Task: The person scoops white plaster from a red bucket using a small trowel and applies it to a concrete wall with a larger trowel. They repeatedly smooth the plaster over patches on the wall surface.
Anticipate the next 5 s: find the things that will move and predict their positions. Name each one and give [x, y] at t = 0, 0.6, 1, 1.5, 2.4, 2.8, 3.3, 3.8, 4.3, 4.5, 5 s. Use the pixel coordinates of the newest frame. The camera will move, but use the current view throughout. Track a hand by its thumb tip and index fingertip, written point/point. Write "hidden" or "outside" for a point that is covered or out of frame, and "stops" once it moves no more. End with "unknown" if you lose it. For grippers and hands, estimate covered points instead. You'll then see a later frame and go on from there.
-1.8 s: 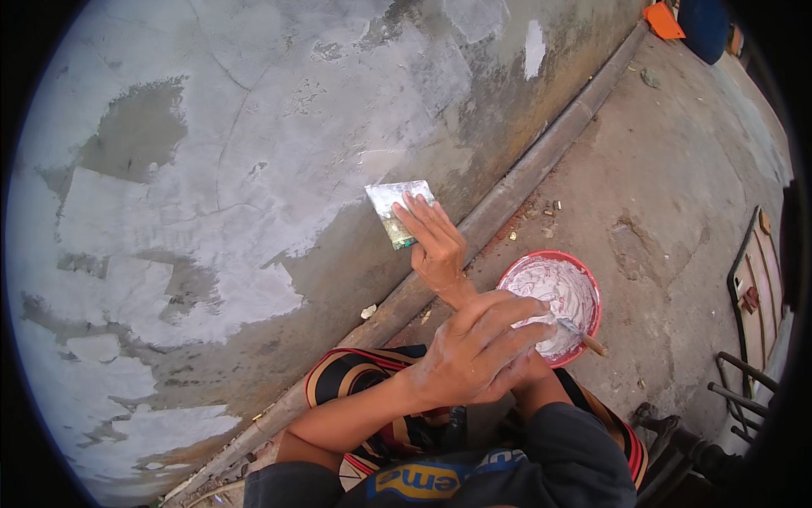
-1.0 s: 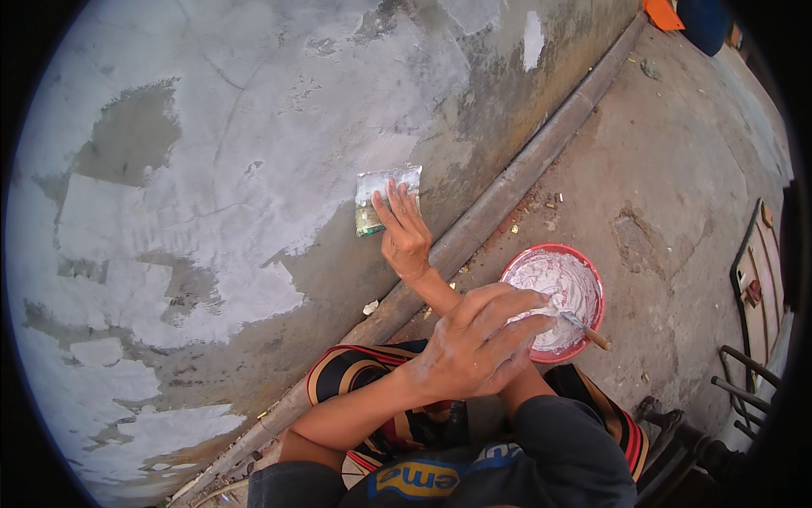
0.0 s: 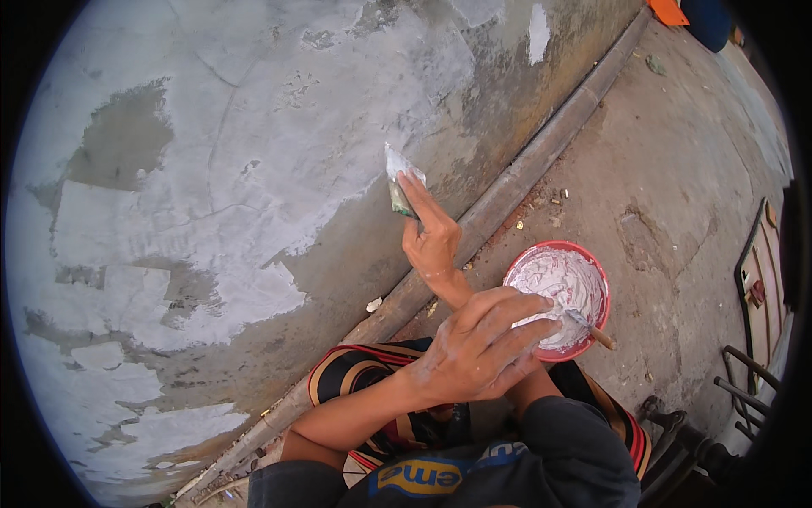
wide rectangular metal plastering trowel: [403, 180] [344, 219] [419, 108] [479, 54] [340, 67] outside [361, 224] [520, 132] [550, 201] [517, 199] [488, 214]
left hand: [525, 343]/[548, 323] [527, 350]/[549, 320] [522, 346]/[546, 328] [529, 340]/[553, 321] [537, 343]/[562, 321] [542, 347]/[568, 325] [557, 364]/[559, 349] [582, 267]/[563, 246] [548, 227]/[554, 226] [513, 206]/[523, 201] [476, 218]/[470, 204]
right hand: [415, 209]/[400, 175] [375, 233]/[342, 203] [426, 140]/[419, 95] [483, 74]/[482, 47] [357, 108]/[331, 57] [441, 28]/outside [381, 227]/[361, 207] [545, 135]/[532, 123] [564, 231]/[551, 229] [578, 278]/[582, 268] [590, 335]/[600, 310]

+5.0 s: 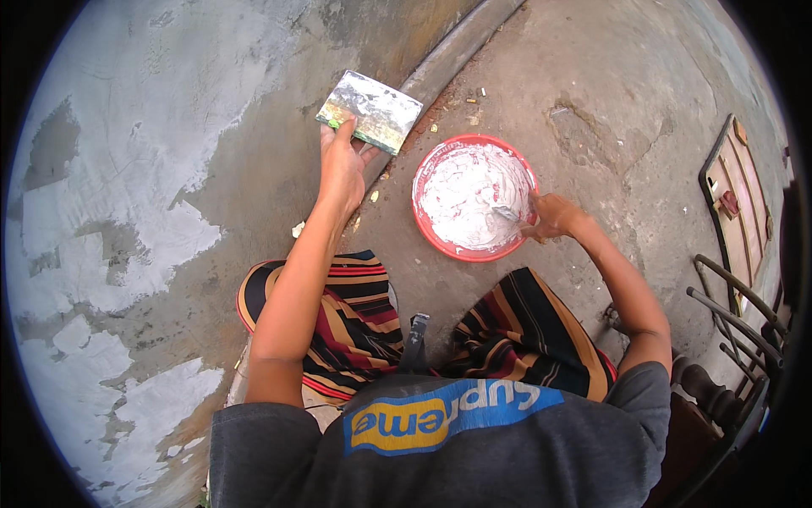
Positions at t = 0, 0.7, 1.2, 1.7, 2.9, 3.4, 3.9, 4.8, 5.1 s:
wide rectangular metal plastering trowel: [369, 112] [399, 127] [404, 127] [409, 129] [412, 129] [437, 157] [414, 128] [412, 144] [420, 144]
small putty knife with yellow handle: [519, 221] [518, 136] [505, 134] [498, 131] [506, 134] [473, 121] [495, 130] [477, 121] [489, 114]
left hand: [354, 117]/[352, 107] [399, 137]/[399, 125] [403, 140]/[405, 127] [409, 144]/[409, 133] [410, 139]/[415, 130] [438, 161]/[436, 146] [415, 140]/[418, 132] [411, 155]/[414, 133] [417, 162]/[412, 137]
right hand: [527, 233]/[536, 207] [530, 154]/[528, 155] [517, 151]/[513, 149] [506, 150]/[504, 145] [517, 153]/[514, 149] [484, 144]/[483, 136] [506, 150]/[505, 145] [488, 153]/[493, 134] [497, 146]/[504, 128]

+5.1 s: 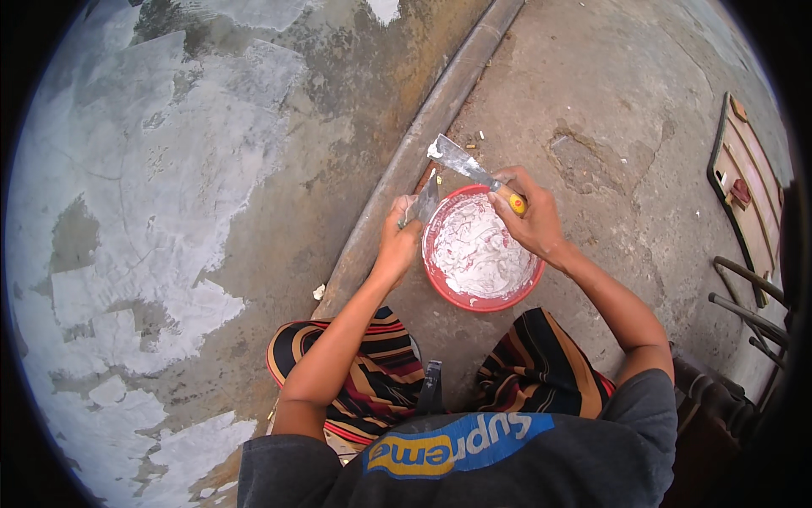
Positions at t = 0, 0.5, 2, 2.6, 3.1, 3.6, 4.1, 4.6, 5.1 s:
wide rectangular metal plastering trowel: [421, 202] [425, 210] [418, 208] [418, 208] [415, 208] [408, 204] stops
small putty knife with yellow handle: [477, 173] [475, 185] [490, 179] [489, 179] [488, 181] [480, 193] [471, 212] [471, 213] [488, 191]
left hand: [419, 221]/[413, 195] [423, 221]/[430, 203] [420, 218]/[405, 221] [419, 218]/[403, 224] [417, 215]/[402, 217] [409, 211]/[398, 215] [405, 205]/[393, 211] [402, 203]/[392, 212] [399, 207]/[392, 211]
right hand: [492, 198]/[497, 178] [493, 199]/[492, 197] [507, 187]/[505, 191] [505, 189]/[504, 190] [503, 191]/[502, 192] [494, 202]/[496, 203] [489, 221]/[494, 221] [487, 223]/[491, 224] [504, 203]/[508, 202]

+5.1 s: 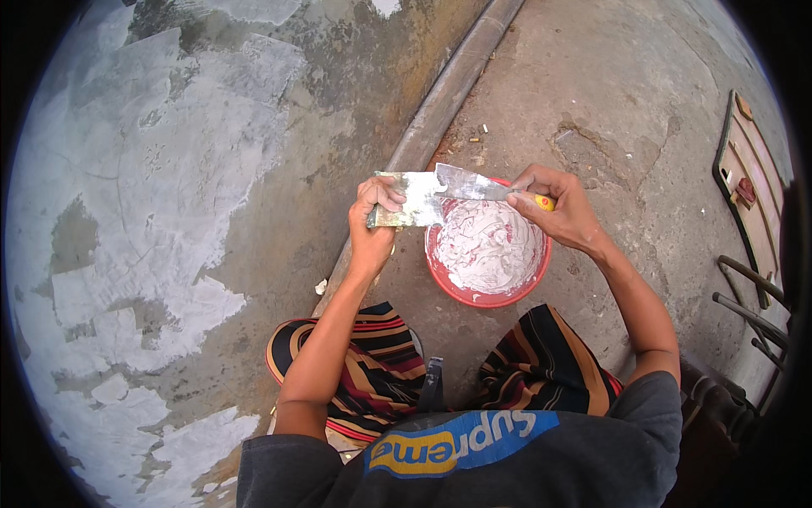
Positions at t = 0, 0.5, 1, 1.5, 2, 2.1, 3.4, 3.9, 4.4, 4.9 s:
wide rectangular metal plastering trowel: [407, 199] [400, 193] [395, 196] [406, 188] [434, 212] [436, 220] [434, 230] [431, 260] [448, 249] [459, 263]
small putty knife with yellow handle: [492, 190] [491, 202] [487, 213] [508, 156] [497, 186] [488, 198] [509, 215] [541, 222] [561, 172] [551, 176]
left hand: [401, 206]/[394, 211] [395, 199]/[387, 209] [396, 202]/[384, 210] [396, 198]/[392, 186] [415, 210]/[418, 194] [416, 215]/[428, 204] [425, 222]/[420, 201] [418, 249]/[435, 252] [435, 235]/[454, 240] [449, 246]/[466, 254]
right hand: [508, 204]/[512, 202] [506, 211]/[509, 211] [505, 222]/[508, 222] [523, 183]/[521, 171] [519, 208]/[504, 184] [516, 218]/[494, 195] [538, 231]/[522, 216] [550, 243]/[559, 236] [559, 189]/[572, 194] [566, 185]/[563, 167]

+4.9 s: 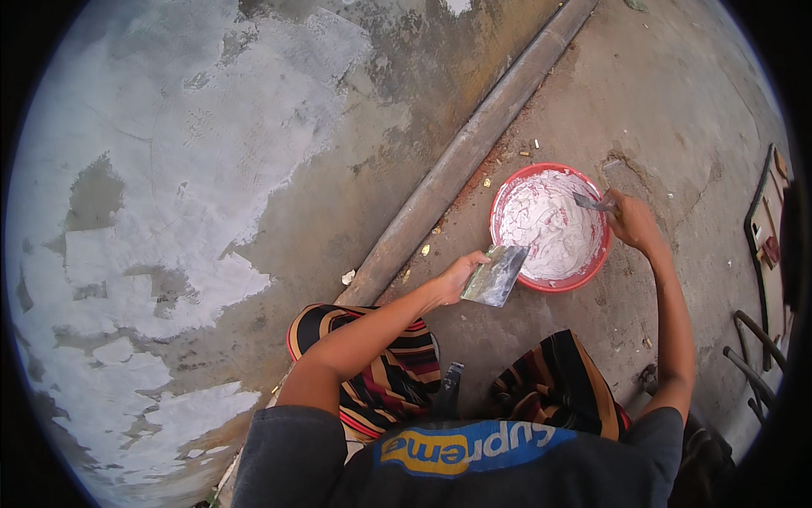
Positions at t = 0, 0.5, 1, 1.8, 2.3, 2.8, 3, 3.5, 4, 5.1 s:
wide rectangular metal plastering trowel: [495, 276] [496, 274] [492, 272] [491, 264] [492, 253] [487, 251] [488, 245] [492, 244] [489, 216] [493, 183]
small putty knife with yellow handle: [598, 204] [603, 216] [599, 218] [585, 220] [580, 228] [558, 246] [571, 236] [600, 210] [552, 217] [561, 209]
left hand: [488, 257]/[503, 268] [488, 257]/[501, 264] [484, 257]/[495, 264] [484, 247]/[496, 255] [482, 237]/[494, 242] [476, 237]/[490, 243] [476, 234]/[490, 240] [480, 226]/[488, 226] [481, 200]/[493, 202] [479, 169]/[502, 164]
right hand: [610, 216]/[611, 198] [614, 216]/[615, 213] [597, 220]/[597, 216] [584, 223]/[585, 224] [582, 231]/[582, 230] [562, 243]/[569, 237] [572, 235]/[578, 232] [598, 215]/[594, 209] [567, 240]/[555, 224] [580, 215]/[575, 208]

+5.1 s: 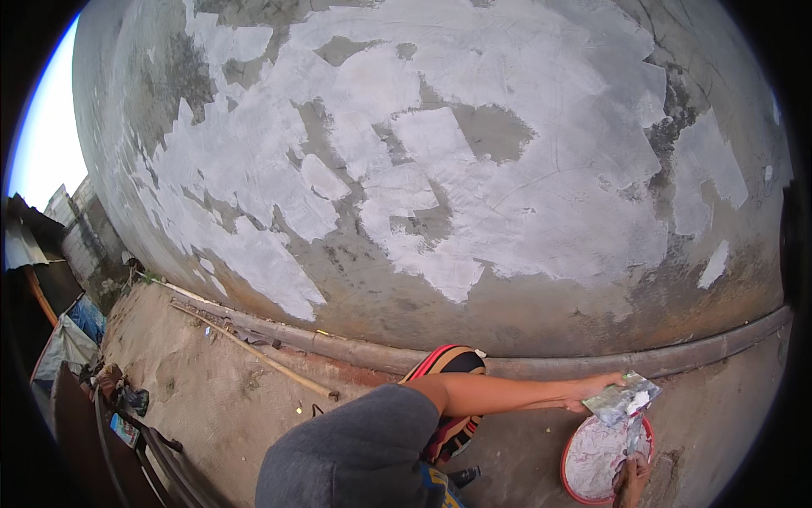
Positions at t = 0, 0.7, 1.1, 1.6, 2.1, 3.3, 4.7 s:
wide rectangular metal plastering trowel: [622, 399] [629, 413] [630, 418] [610, 371] [616, 389] [704, 335] [653, 376]
small putty knife with yellow handle: [633, 447] [646, 454] [658, 447] [615, 493] [611, 496] stops
left hand: [626, 384]/[636, 394] [634, 399]/[643, 408] [632, 399]/[641, 411] [611, 352]/[617, 358] [611, 374]/[618, 370] [641, 354]/[641, 348] [635, 330]/[628, 342]
right hand: [629, 464]/[629, 459] [639, 462]/[639, 462] [641, 468]/[658, 449] [616, 506]/[625, 497] [620, 497]/[631, 492] [706, 342]/[706, 333] [648, 383]/[657, 379]

